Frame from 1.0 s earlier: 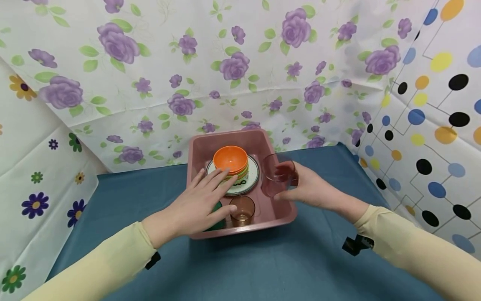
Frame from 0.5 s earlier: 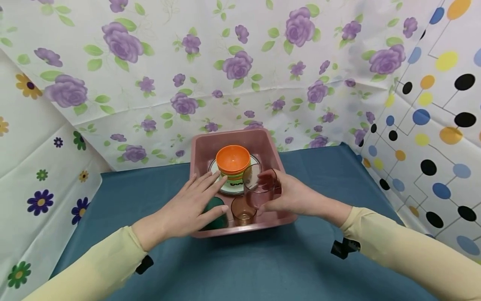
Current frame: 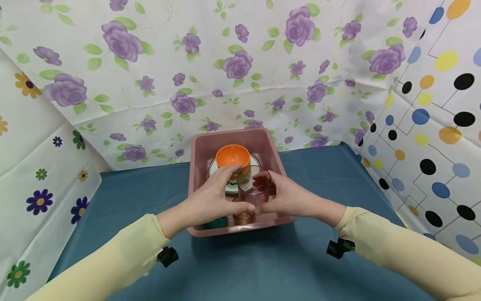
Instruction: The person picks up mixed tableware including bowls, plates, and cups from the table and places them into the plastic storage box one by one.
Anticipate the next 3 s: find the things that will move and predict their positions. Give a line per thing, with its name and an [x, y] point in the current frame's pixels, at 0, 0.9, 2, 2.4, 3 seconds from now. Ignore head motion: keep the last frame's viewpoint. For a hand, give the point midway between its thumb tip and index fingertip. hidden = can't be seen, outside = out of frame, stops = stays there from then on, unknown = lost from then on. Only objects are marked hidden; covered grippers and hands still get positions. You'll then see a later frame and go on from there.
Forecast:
translucent purple cup: [254, 187] [256, 187] [276, 192] [276, 198] hidden
left hand: [245, 182] [256, 184] [270, 191] [269, 198] unknown
right hand: [250, 193] [255, 191] [300, 181] [299, 186] unknown

